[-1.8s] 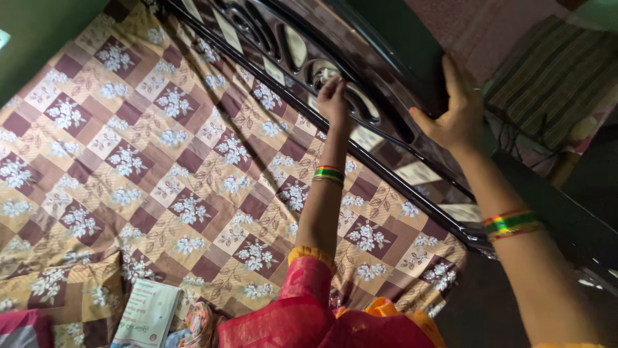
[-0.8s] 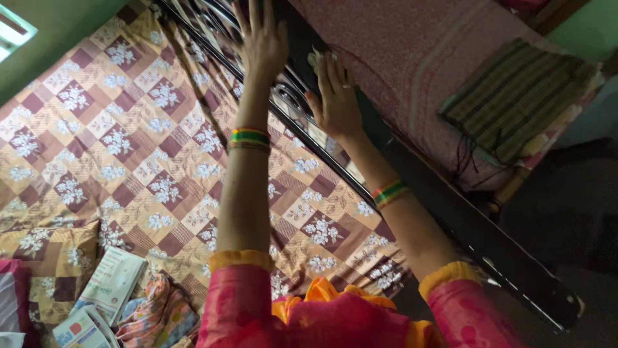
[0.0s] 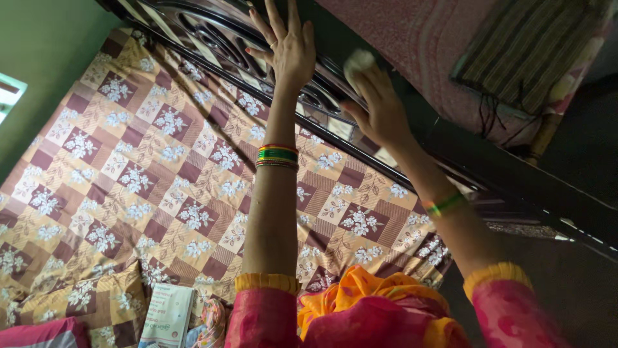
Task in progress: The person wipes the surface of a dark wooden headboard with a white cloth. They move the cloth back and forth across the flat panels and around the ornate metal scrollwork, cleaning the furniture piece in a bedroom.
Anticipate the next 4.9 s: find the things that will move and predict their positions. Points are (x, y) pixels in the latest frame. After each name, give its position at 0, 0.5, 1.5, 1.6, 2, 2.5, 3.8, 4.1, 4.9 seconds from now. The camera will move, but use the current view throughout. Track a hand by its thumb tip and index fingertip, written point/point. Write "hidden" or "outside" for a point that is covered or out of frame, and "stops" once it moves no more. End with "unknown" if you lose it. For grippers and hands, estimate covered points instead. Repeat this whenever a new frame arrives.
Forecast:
small white cloth: (359, 64) (337, 40) (431, 125) (434, 130) (427, 130) (437, 115) (440, 120) (432, 112) (453, 133)
left hand: (307, 26)/outside (304, 23)/outside (388, 88)/(366, 44) (407, 115)/(380, 62) (408, 114)/(382, 63) (409, 116)/(384, 63) (411, 120)/(386, 70) (408, 120)/(407, 93) (416, 154)/(417, 107)
right hand: (343, 104)/(354, 75) (311, 91)/(336, 37) (396, 159)/(424, 123) (398, 161)/(430, 126) (398, 166)/(428, 127) (389, 159)/(430, 121) (409, 158)/(431, 124) (399, 154)/(420, 120) (429, 169)/(444, 133)

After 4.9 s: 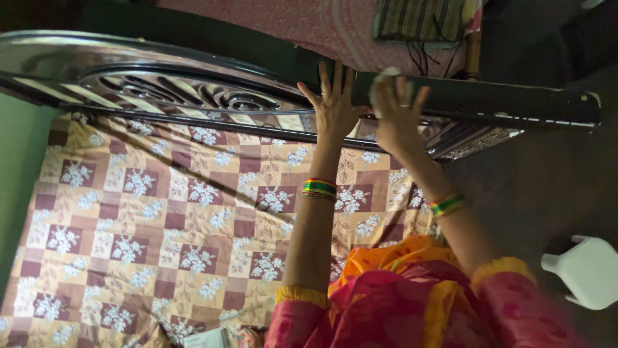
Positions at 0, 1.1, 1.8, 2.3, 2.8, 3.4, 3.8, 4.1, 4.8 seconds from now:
small white cloth: (388, 78) (496, 116) (505, 110) (417, 94) (531, 119) (542, 110) (455, 114) (450, 114) (551, 122)
left hand: (367, 110)/(348, 69) (381, 130)/(368, 86) (376, 110)/(369, 82) (381, 110)/(376, 84) (383, 114)/(375, 83) (379, 112)/(372, 81) (372, 111)/(369, 84) (386, 120)/(373, 85) (377, 109)/(377, 83)
right hand: (384, 120)/(381, 81) (467, 156)/(489, 113) (479, 143)/(498, 107) (408, 128)/(413, 99) (514, 148)/(533, 115) (554, 107)/(558, 98) (449, 116)/(457, 102) (458, 100)/(456, 86) (534, 125)/(546, 119)

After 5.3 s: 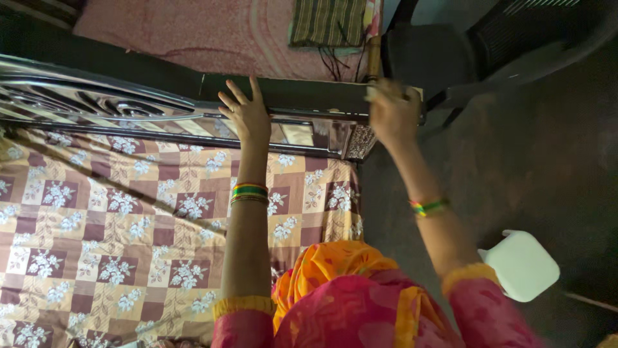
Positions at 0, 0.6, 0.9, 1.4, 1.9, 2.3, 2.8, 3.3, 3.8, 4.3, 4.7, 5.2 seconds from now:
small white cloth: (374, 93) (365, 117) (407, 116) (415, 110) (379, 105) (316, 112) (245, 120) (180, 127) (125, 77) (91, 68) (62, 61) (25, 52)
left hand: (264, 108)/(251, 75) (254, 104)/(249, 75) (253, 105)/(248, 76) (252, 104)/(250, 75) (254, 109)/(249, 80) (261, 110)/(240, 81) (265, 175)/(249, 156) (190, 130)/(180, 122) (155, 90)/(137, 74) (80, 57)/(41, 40) (155, 87)/(124, 51) (115, 65)/(42, 36)
right hand: (375, 101)/(373, 91) (374, 119)/(361, 109) (417, 110)/(416, 104) (423, 113)/(426, 110) (382, 110)/(384, 110) (257, 94)/(257, 94) (210, 66)/(207, 65) (182, 125)/(175, 117) (183, 119)/(167, 67) (200, 116)/(191, 61) (204, 117)/(203, 59) (209, 110)/(198, 63)

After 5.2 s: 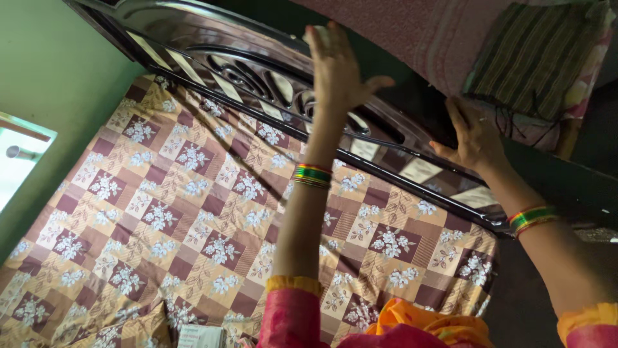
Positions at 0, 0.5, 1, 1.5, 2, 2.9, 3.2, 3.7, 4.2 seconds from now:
small white cloth: (318, 37) (419, 90) (356, 51) (284, 8) (421, 82) (400, 80) (334, 36) (405, 83) (411, 74)
left hand: (393, 78)/(337, 26) (420, 117)/(411, 75) (446, 131)/(450, 107) (353, 35)/outside (447, 155)/(425, 82) (412, 124)/(404, 81) (346, 43)/(325, 18) (409, 94)/(399, 82) (394, 78)/(394, 74)
right hand: (431, 144)/(452, 97) (425, 141)/(453, 89) (429, 144)/(461, 82) (426, 142)/(456, 90) (427, 141)/(455, 90) (426, 144)/(454, 92) (425, 144)/(453, 92) stops

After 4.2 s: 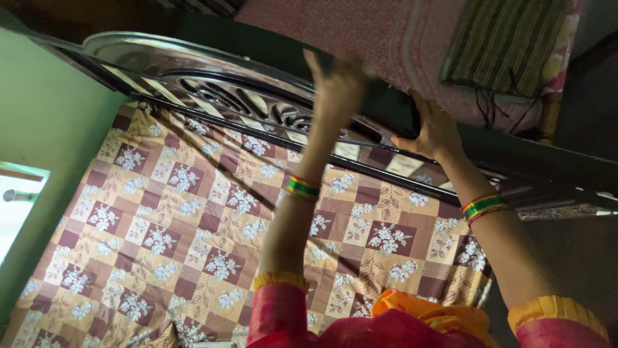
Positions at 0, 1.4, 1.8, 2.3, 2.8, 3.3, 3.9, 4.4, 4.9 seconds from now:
small white cloth: (368, 71) (287, 43) (364, 101) (275, 40) (257, 30) (328, 69) (303, 51) (355, 89) (402, 119)
left hand: (351, 77)/(352, 73) (274, 49)/(281, 43) (348, 96)/(358, 97) (260, 50)/(263, 44) (245, 32)/(248, 36) (314, 71)/(317, 72) (290, 54)/(303, 50) (349, 87)/(348, 86) (395, 129)/(393, 122)
right hand: (392, 140)/(412, 88) (388, 139)/(407, 86) (388, 140)/(406, 88) (387, 139)/(406, 89) (388, 139)/(408, 89) (389, 139)/(408, 90) (393, 141)/(413, 91) (390, 142)/(412, 92) (403, 131)/(408, 107)

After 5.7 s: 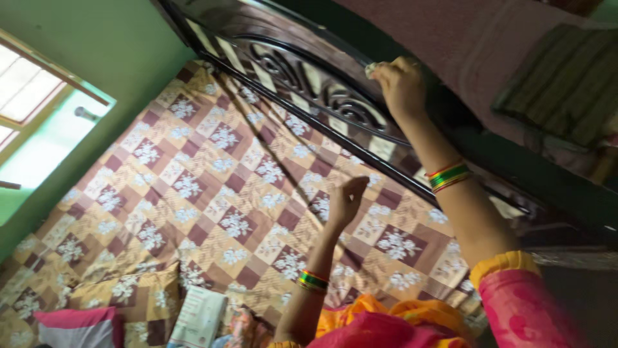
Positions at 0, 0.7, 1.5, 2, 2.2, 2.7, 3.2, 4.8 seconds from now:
small white cloth: (372, 69) (369, 49) (298, 142) (320, 100) (325, 82) hidden hidden hidden
left hand: (363, 185)/(366, 178) (311, 214)/(311, 206) (303, 151)/(299, 144) (319, 105)/(312, 95) (315, 85)/(315, 78) (345, 80)/(323, 60) (360, 91)/(340, 75) (382, 118)/(385, 98)
right hand: (376, 74)/(376, 75) (373, 51)/(378, 48) (301, 139)/(298, 138) unknown

